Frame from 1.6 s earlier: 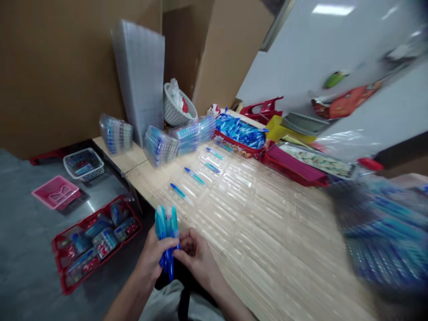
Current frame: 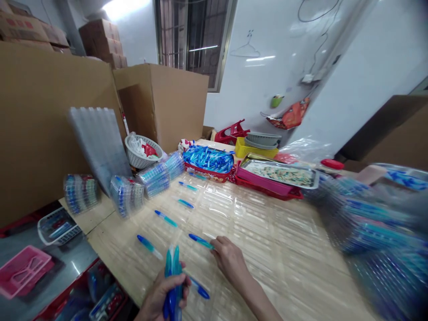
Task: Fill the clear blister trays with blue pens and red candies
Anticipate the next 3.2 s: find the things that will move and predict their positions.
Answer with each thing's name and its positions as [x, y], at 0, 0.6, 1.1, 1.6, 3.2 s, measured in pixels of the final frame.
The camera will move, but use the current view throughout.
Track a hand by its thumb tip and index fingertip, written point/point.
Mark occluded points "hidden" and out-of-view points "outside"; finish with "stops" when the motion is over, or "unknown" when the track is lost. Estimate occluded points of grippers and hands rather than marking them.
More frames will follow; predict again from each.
first bunch of blue pens: [173, 284] [200, 256] [200, 250] [205, 237] [207, 200]
blue pen: [201, 241] [214, 215] [214, 215] hidden hidden
blue pen: hidden hidden [210, 214] [218, 219] [218, 219]
blue pen: hidden hidden hidden [206, 221] [221, 197]
left hand: [185, 273]/[183, 262] [219, 267]/[211, 247] [207, 237]/[203, 233] unknown
right hand: [215, 249]/[212, 252] [200, 254]/[204, 241] [215, 216]/[211, 214] [209, 230]/[207, 219] [223, 188]/[221, 188]

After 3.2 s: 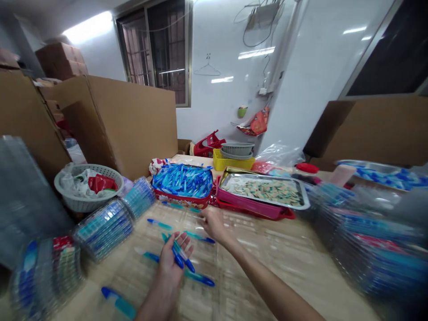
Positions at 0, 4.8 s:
blue pen: [195, 211] [204, 213]
left hand: [177, 235]/[177, 234] [201, 180]/[199, 178]
right hand: [200, 223]/[197, 224] [225, 269]/[220, 266]

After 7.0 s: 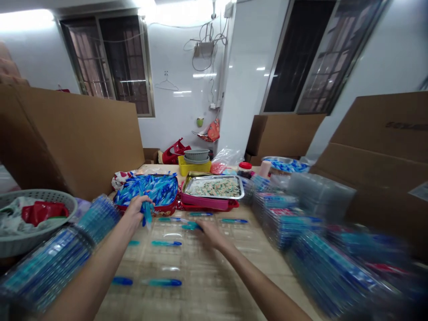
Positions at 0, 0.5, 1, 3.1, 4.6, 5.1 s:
second bunch of blue pens: hidden [132, 230] [130, 266] outside outside outside
blue pen: [191, 226] [202, 239] stops
blue pen: hidden [223, 230] [248, 247] [249, 251] stops
right hand: [197, 232]/[195, 232] [225, 233]/[223, 231] [258, 249]/[245, 241] outside outside outside

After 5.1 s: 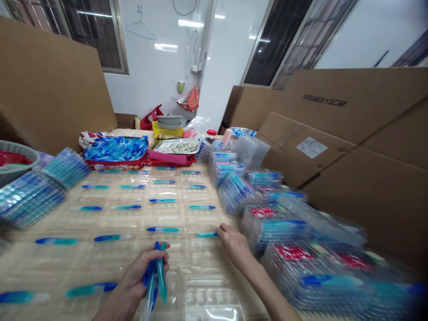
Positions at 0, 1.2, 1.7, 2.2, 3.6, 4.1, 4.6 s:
second bunch of blue pens: [156, 272] [107, 296] [127, 282] [153, 280] hidden hidden hidden
blue pen: hidden hidden hidden [177, 259] hidden hidden [206, 282]
left hand: [165, 253]/[167, 245] [113, 259]/[119, 261] [130, 252]/[133, 250] [157, 255]/[160, 243] [110, 134]/[115, 138] [126, 247]/[127, 219] [126, 281]/[126, 244]
right hand: [226, 236]/[218, 237] [172, 279]/[169, 283] [147, 287]/[150, 284] [182, 286]/[182, 275] unknown

